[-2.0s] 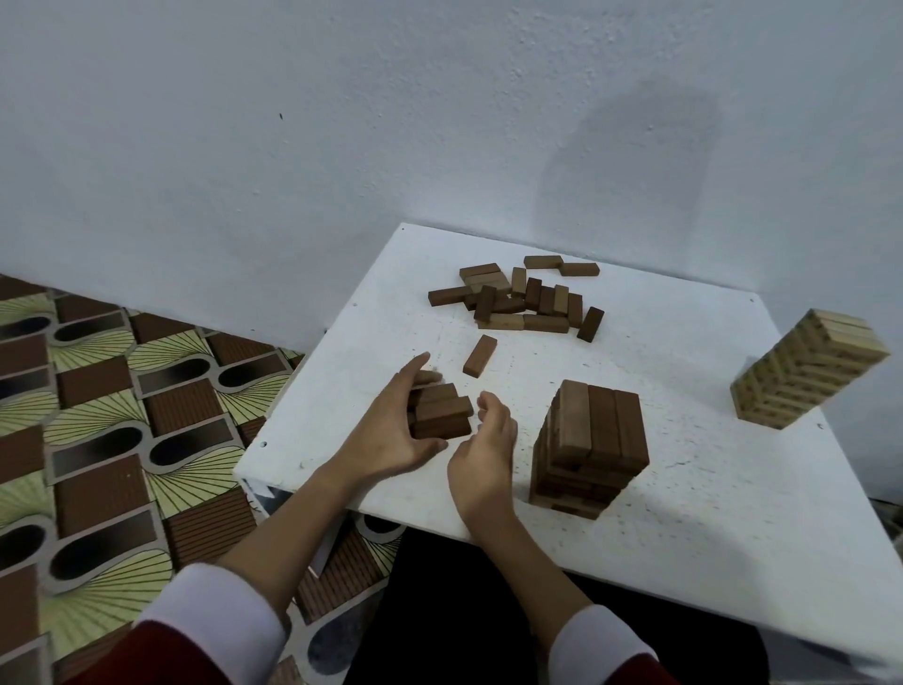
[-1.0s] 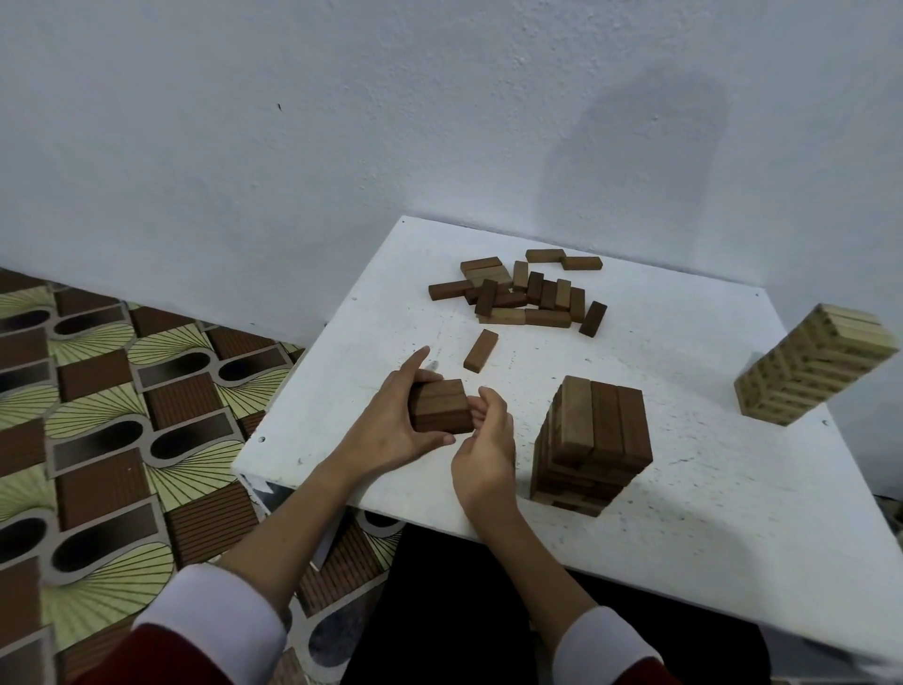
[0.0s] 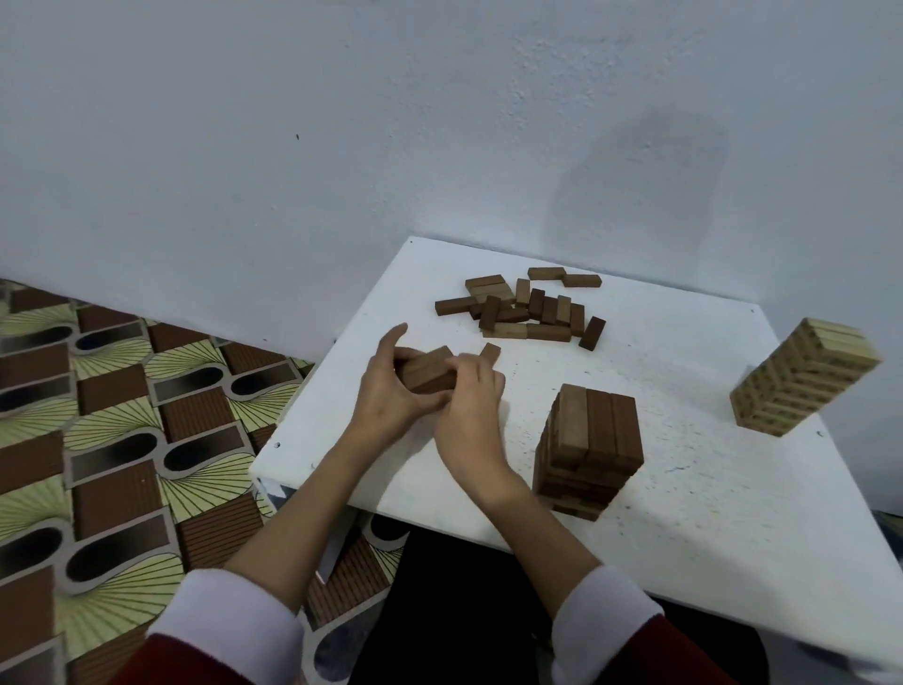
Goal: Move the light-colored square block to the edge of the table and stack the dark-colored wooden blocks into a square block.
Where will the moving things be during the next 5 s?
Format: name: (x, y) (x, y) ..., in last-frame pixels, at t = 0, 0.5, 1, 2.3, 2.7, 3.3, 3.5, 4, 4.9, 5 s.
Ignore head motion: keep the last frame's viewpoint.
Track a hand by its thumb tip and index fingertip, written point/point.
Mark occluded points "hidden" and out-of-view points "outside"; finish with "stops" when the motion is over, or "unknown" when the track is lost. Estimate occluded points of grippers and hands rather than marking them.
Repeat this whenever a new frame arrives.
set of three brown wooden blocks: (429, 371) (573, 360) (611, 399) (605, 409) (610, 410) (608, 410) (609, 410) (606, 410) stops
left hand: (454, 393)/(410, 323) (585, 405)/(566, 283) (624, 449)/(623, 319) (586, 456)/(581, 331) (608, 456)/(575, 335) (562, 393)/(568, 373) (563, 402)/(573, 368) (593, 456)/(566, 370) (574, 443)/(563, 367) (579, 447)/(562, 369)
right hand: (463, 403)/(445, 354) (580, 407)/(577, 314) (619, 446)/(621, 352) (608, 462)/(622, 361) (609, 449)/(639, 357) (689, 425)/(645, 376) (655, 423)/(631, 382) (622, 461)/(639, 383) (612, 451)/(634, 387) (607, 449)/(635, 384)

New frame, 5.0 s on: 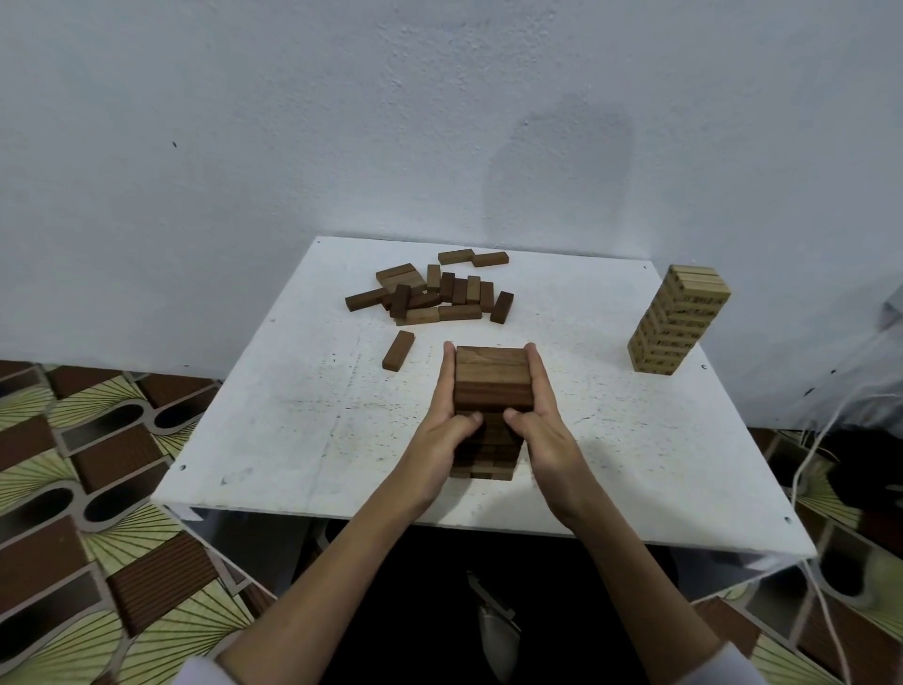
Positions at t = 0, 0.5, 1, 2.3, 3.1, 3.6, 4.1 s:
reddish brown wooden block: (487, 295) (487, 295) (487, 295) (450, 313) stops
left hand: (478, 413)/(454, 343) (374, 384)/(386, 341) (401, 322)/(408, 303) (403, 311)/(398, 298) (380, 393)/(377, 386) (309, 385)/(328, 354) (350, 436)/(338, 354)
right hand: (502, 411)/(521, 347) (574, 359)/(549, 337) (464, 328)/(444, 319) (445, 309)/(438, 283) (312, 368)/(310, 369) (372, 410)/(365, 368) (337, 438)/(365, 364)

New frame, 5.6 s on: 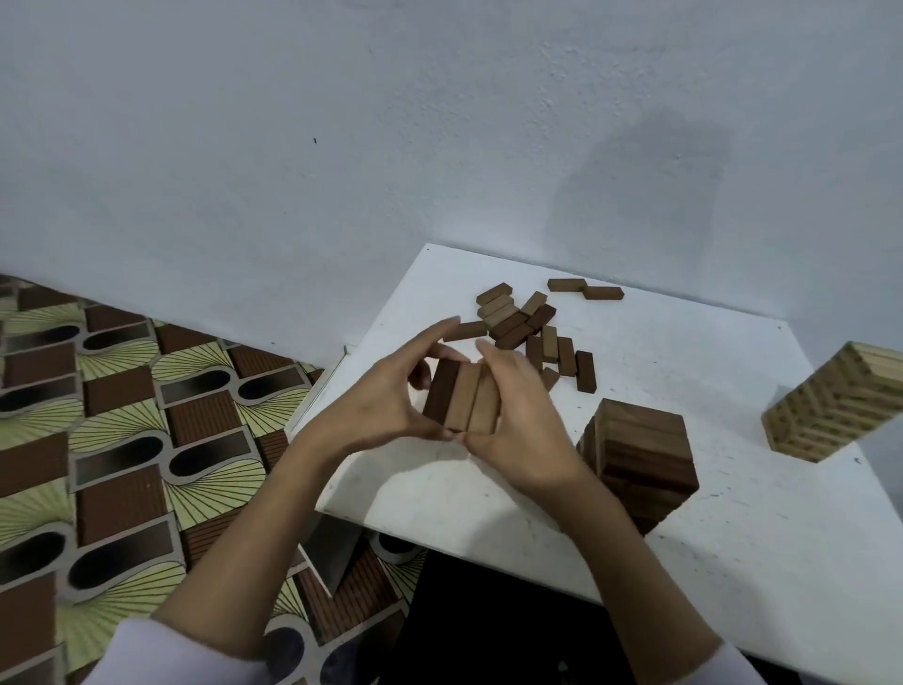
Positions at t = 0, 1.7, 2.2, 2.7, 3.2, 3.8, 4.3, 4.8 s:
set of three mixed brown wooden blocks: (464, 395) (659, 433) (666, 436) (665, 438) (665, 440) (653, 436) stops
left hand: (458, 439)/(464, 321) (650, 476)/(632, 348) (643, 382)/(625, 351) unknown
right hand: (456, 427)/(473, 331) (645, 484)/(678, 366) (763, 417)/(699, 366) unknown

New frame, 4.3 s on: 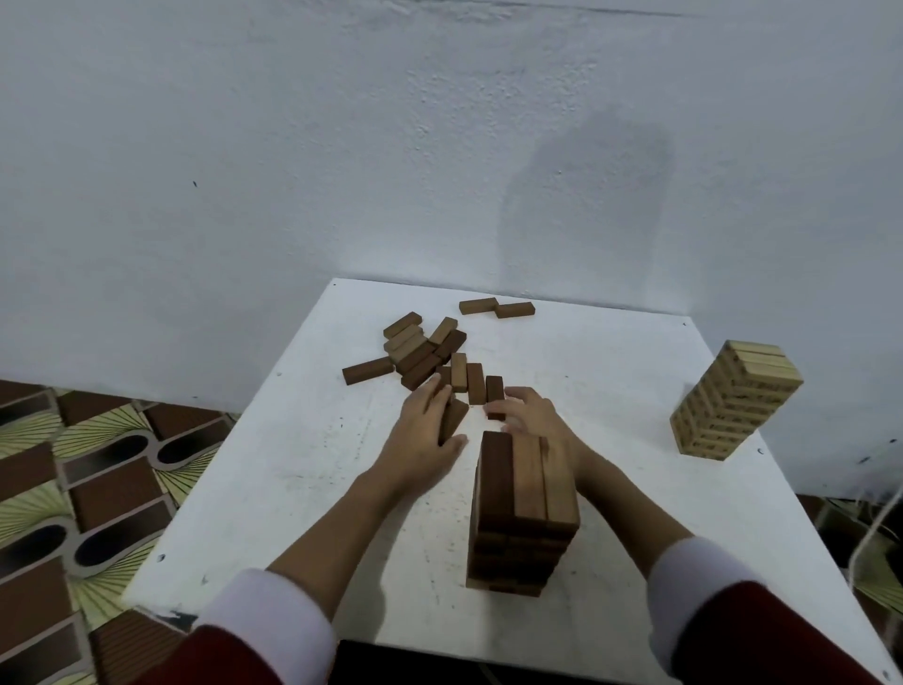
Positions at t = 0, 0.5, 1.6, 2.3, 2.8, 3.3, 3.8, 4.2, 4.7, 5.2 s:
set of three dark wooden blocks: (451, 414) (442, 415) (363, 459) (369, 463) (368, 476) (367, 477) (369, 476) (369, 476) (368, 476) (360, 470)
left hand: (466, 427)/(447, 381) (448, 428)/(442, 413) (366, 474)/(341, 427) (380, 498)/(353, 413) (376, 512)/(362, 420) (377, 509)/(361, 419) (379, 510)/(361, 420) (377, 507)/(361, 419) (378, 508)/(362, 420) (375, 500)/(355, 419)
right hand: (494, 425)/(483, 408) (532, 406)/(535, 387) (373, 466)/(392, 452) (407, 478)/(392, 458) (401, 493)/(408, 448) (402, 487)/(398, 451) (409, 491)/(405, 442) (409, 491)/(405, 445) (407, 490)/(402, 446) (389, 484)/(389, 445)

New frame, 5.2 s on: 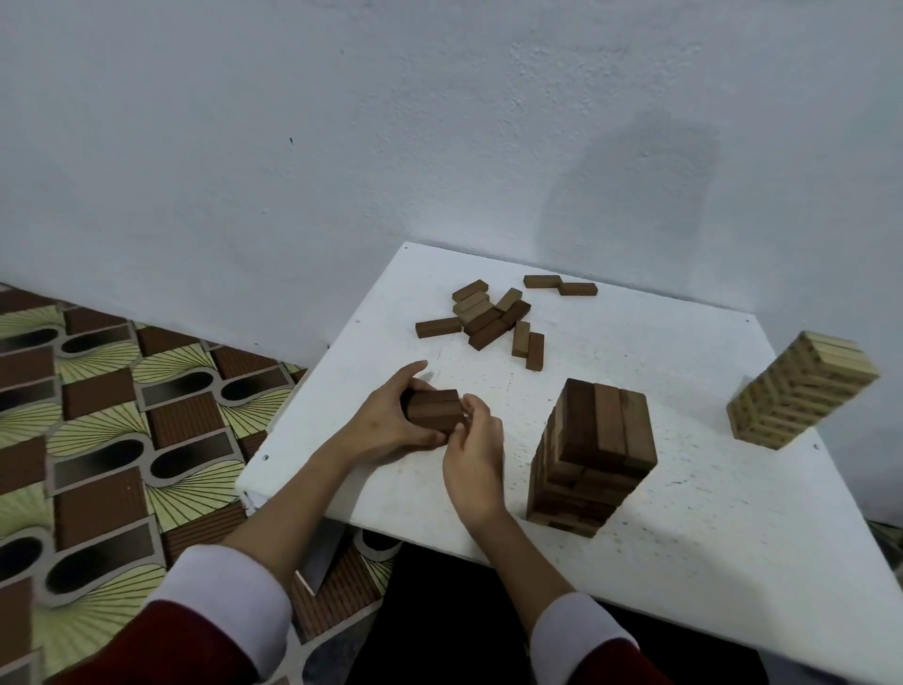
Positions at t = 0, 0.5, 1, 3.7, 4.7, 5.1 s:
set of three dark wooden blocks: (435, 410) (439, 310) (609, 388) (608, 404) (607, 403) (610, 415)
left hand: (445, 437)/(431, 365) (455, 349)/(425, 250) (617, 432)/(628, 299) (607, 430)/(573, 359) unknown
right hand: (462, 424)/(463, 391) (471, 334)/(466, 269) (620, 435)/(627, 336) (647, 431)/(648, 373) (635, 449)/(656, 371) (724, 396)/(685, 354)

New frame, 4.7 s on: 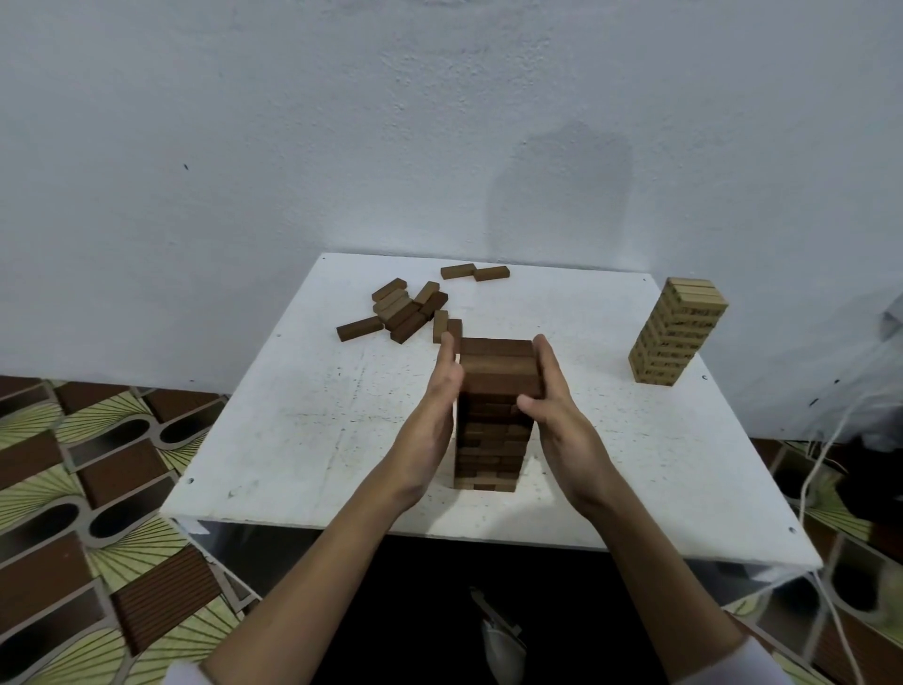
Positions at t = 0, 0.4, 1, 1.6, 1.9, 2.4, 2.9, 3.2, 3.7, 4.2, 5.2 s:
set of three tan and dark wooden blocks: hidden hidden hidden hidden hidden hidden hidden hidden (364, 381) (344, 402) (359, 412)
dark brown wooden block: (360, 328) (360, 328) (360, 328) (360, 328) (340, 351) (322, 371) stops
tan wooden block: (459, 270) (459, 270) (459, 270) (455, 271) (441, 284) (406, 335) (403, 345) stops
brown wooden block: (492, 273) (492, 273) (492, 273) (470, 289) (460, 297) (431, 353) (425, 358) stops
brown wooden block: (389, 288) (389, 288) (389, 288) (389, 288) (389, 288) (389, 288) (389, 291) (384, 316) (373, 322) stops
reddish brown wooden block: (454, 329) (454, 329) (454, 329) (452, 344) (437, 354) (415, 387) stops
dark brown wooden block: (435, 304) (435, 304) (435, 304) (438, 297) (423, 310) hidden hidden hidden (386, 367) stops
tan wooden block: (426, 292) (426, 292) (426, 292) (427, 286) (412, 299) hidden hidden hidden (369, 353) stops
tan wooden block: (391, 301) (391, 301) (388, 295) (386, 291) (370, 307) (342, 344) (340, 353) (339, 358) (333, 365) (326, 373) (319, 375)
right hand: (516, 398)/(536, 330) (569, 336)/(546, 309) (494, 311)/(486, 291) (487, 278)/(463, 259) (457, 298)/(448, 283) (431, 346)/(411, 337) (459, 293)/(443, 281) (458, 253)/(441, 253) (351, 297)/(345, 302) (371, 423)/(360, 387) (383, 446)/(383, 402)

